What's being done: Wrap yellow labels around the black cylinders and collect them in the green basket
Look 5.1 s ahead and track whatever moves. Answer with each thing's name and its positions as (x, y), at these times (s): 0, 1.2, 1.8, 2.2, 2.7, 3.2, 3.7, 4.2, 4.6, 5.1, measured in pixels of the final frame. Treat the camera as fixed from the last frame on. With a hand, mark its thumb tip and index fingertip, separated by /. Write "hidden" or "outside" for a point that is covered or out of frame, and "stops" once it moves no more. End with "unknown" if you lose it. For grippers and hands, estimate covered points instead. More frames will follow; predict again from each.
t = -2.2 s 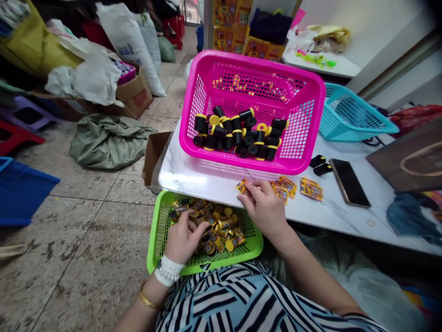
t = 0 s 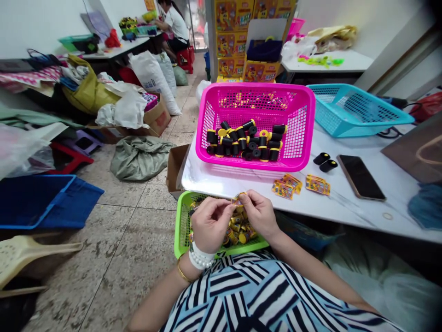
yellow printed label sleeve: (237, 198) (220, 203) (212, 199) (212, 195) (219, 193) (213, 201) (225, 202) (227, 207) (232, 207) (230, 213)
black cylinder with yellow cap: hidden hidden hidden (225, 180) (229, 191) (220, 200) (228, 202) (229, 207) (233, 208) (232, 213)
left hand: (231, 206)/(231, 205) (219, 206)/(219, 205) (208, 199)/(210, 202) (208, 196)/(212, 195) (215, 193)/(216, 194) (217, 203)/(218, 198) (232, 208)/(231, 198) (230, 212)/(233, 202) (229, 202)/(233, 209) (229, 203)/(229, 214)
right hand: (241, 195)/(243, 208) (228, 208)/(228, 212) (224, 145)/(219, 141) (227, 181)/(227, 168) (232, 197)/(231, 186) (225, 209)/(223, 196) (236, 207)/(231, 197) (234, 210)/(231, 200) (237, 213)/(233, 204) (235, 218)/(231, 209)

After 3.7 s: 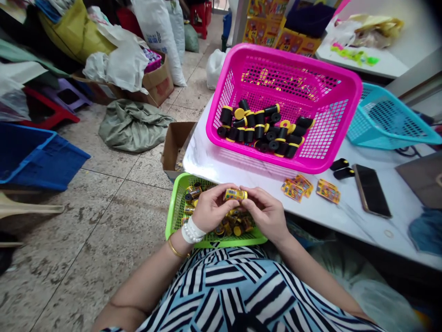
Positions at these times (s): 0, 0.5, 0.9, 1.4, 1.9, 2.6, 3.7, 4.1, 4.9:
yellow printed label sleeve: (233, 195) (235, 201) (240, 202) (236, 207) (231, 214) hidden hidden hidden hidden
black cylinder with yellow cap: (235, 195) (236, 201) (240, 202) (237, 207) (232, 215) hidden hidden hidden hidden
yellow printed label sleeve: hidden hidden hidden hidden hidden (298, 187) (241, 177) (236, 170) (229, 182)
yellow printed label sleeve: hidden hidden hidden hidden hidden (298, 187) (241, 177) (242, 170) (240, 173)
left hand: (240, 203)/(240, 191) (236, 206)/(242, 195) (237, 195)/(237, 203) (236, 196)/(233, 207) (232, 201)/(229, 211) (241, 201)/(241, 201) (242, 172)/(238, 179) (227, 187)/(225, 193) (229, 183)/(225, 195)
right hand: (243, 201)/(239, 189) (241, 205)/(238, 193) (244, 208)/(240, 197) (240, 213)/(238, 202) (246, 213)/(242, 203) (296, 191)/(294, 186) (249, 181)/(241, 176) (243, 186)/(240, 175) (235, 198)/(230, 194)

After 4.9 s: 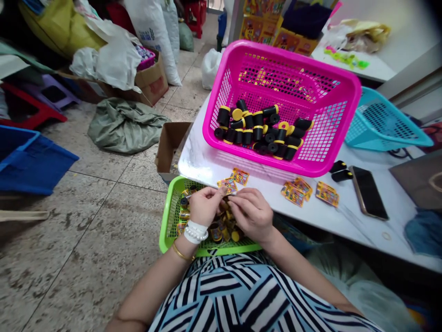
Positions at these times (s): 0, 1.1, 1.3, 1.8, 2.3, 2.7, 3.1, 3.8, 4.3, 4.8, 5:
yellow printed label sleeve: (227, 186) (231, 210) (227, 210) (215, 202) (212, 206) (208, 199) (219, 200) (216, 203) (217, 206) (220, 206) (221, 211)
black cylinder with yellow cap: hidden hidden hidden hidden hidden (246, 153) (233, 199) (230, 205) (230, 207) (234, 208) (232, 215)
left hand: (227, 187)/(223, 199) (214, 215)/(220, 218) (218, 213)/(221, 211) (213, 207)/(212, 206) (210, 203)/(210, 203) (201, 200)/(205, 199) (215, 198)/(217, 198) (213, 197)/(214, 203) (215, 199)/(214, 207) (211, 203)/(215, 205) (218, 212)/(218, 201)
right hand: (234, 203)/(229, 199) (235, 208)/(233, 217) (231, 209)/(230, 218) (220, 210)/(219, 214) (234, 115)/(237, 109) (250, 160)/(247, 140) (240, 204)/(235, 190) (239, 212)/(234, 201) (236, 215)/(234, 205) (237, 218)/(239, 206) (235, 225)/(235, 211)

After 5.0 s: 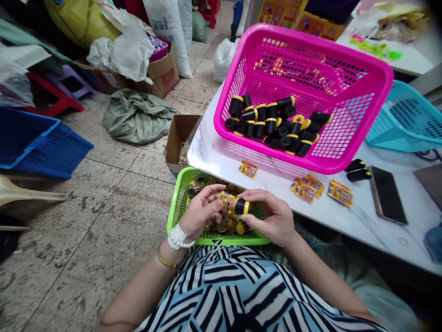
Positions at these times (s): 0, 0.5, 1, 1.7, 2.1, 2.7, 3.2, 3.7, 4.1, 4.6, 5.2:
yellow printed label sleeve: (228, 201) (235, 204) (237, 207) (237, 207) (236, 206) (236, 207) (234, 215) hidden hidden hidden hidden
yellow printed label sleeve: (248, 169) (248, 169) (248, 169) (248, 169) (248, 169) (248, 169) (248, 169) (248, 169) (246, 168) (238, 190) (230, 201)
black cylinder with yellow cap: (239, 206) (239, 205) (239, 207) (238, 207) (238, 206) (237, 208) (235, 216) hidden hidden hidden hidden
left hand: (226, 201)/(226, 192) (233, 201)/(236, 198) (236, 207)/(237, 197) (246, 216)/(247, 203) (240, 209)/(239, 203) (236, 206)/(235, 202) (235, 206)/(232, 217) (228, 210)/(221, 202) (236, 195)/(233, 194) (234, 195)/(230, 195) (217, 203)/(222, 205)
right hand: (241, 216)/(243, 201) (247, 213)/(244, 199) (246, 217)/(247, 204) (246, 216)/(246, 205) (245, 215)/(245, 205) (243, 218)/(242, 204) (240, 219)/(238, 212) (255, 184)/(254, 171) (248, 167)/(250, 166) (242, 196)/(244, 197) (238, 198)/(238, 205)

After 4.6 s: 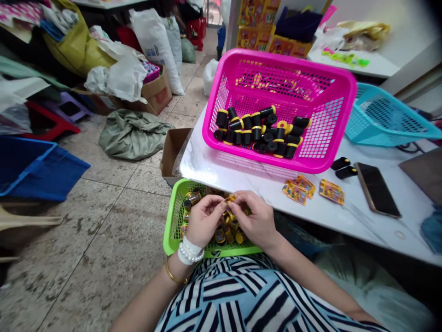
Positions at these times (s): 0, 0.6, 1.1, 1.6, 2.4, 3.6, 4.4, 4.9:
yellow printed label sleeve: (230, 198) (224, 210) (212, 212) (190, 214) (211, 209) (214, 207) (214, 211) (214, 221)
black cylinder with yellow cap: hidden hidden hidden hidden (243, 177) (226, 205) (224, 211) (218, 221)
left hand: (226, 204)/(224, 204) (210, 214)/(216, 215) (209, 213)/(211, 214) (189, 210)/(192, 215) (207, 208)/(205, 210) (212, 203)/(210, 207) (210, 206)/(212, 211) (225, 226)/(225, 214)
right hand: (235, 204)/(237, 205) (231, 206)/(232, 213) (223, 213)/(220, 214) (210, 171)/(211, 175) (246, 183)/(241, 163) (228, 213)/(229, 198) (226, 220)/(227, 205) (226, 229)/(221, 213)

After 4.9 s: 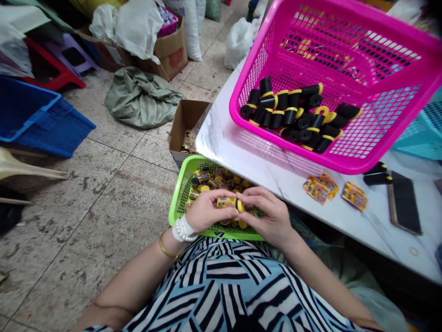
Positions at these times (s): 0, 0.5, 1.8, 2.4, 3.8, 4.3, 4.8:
yellow printed label sleeve: (227, 203) (231, 201) (232, 201) (236, 199) hidden hidden hidden
yellow printed label sleeve: hidden hidden hidden hidden (270, 172) (266, 157) (254, 161)
left hand: (239, 211)/(238, 198) (237, 207)/(236, 198) (236, 200)/(234, 200) (236, 196)/(235, 205) (259, 182)/(257, 188) (252, 185)/(250, 193) (238, 183)/(237, 185)
right hand: (239, 214)/(238, 196) (241, 213)/(242, 199) (236, 213)/(241, 202) (245, 208)/(242, 200) (267, 179)/(264, 179) (259, 182)/(270, 162) (242, 181)/(255, 157)

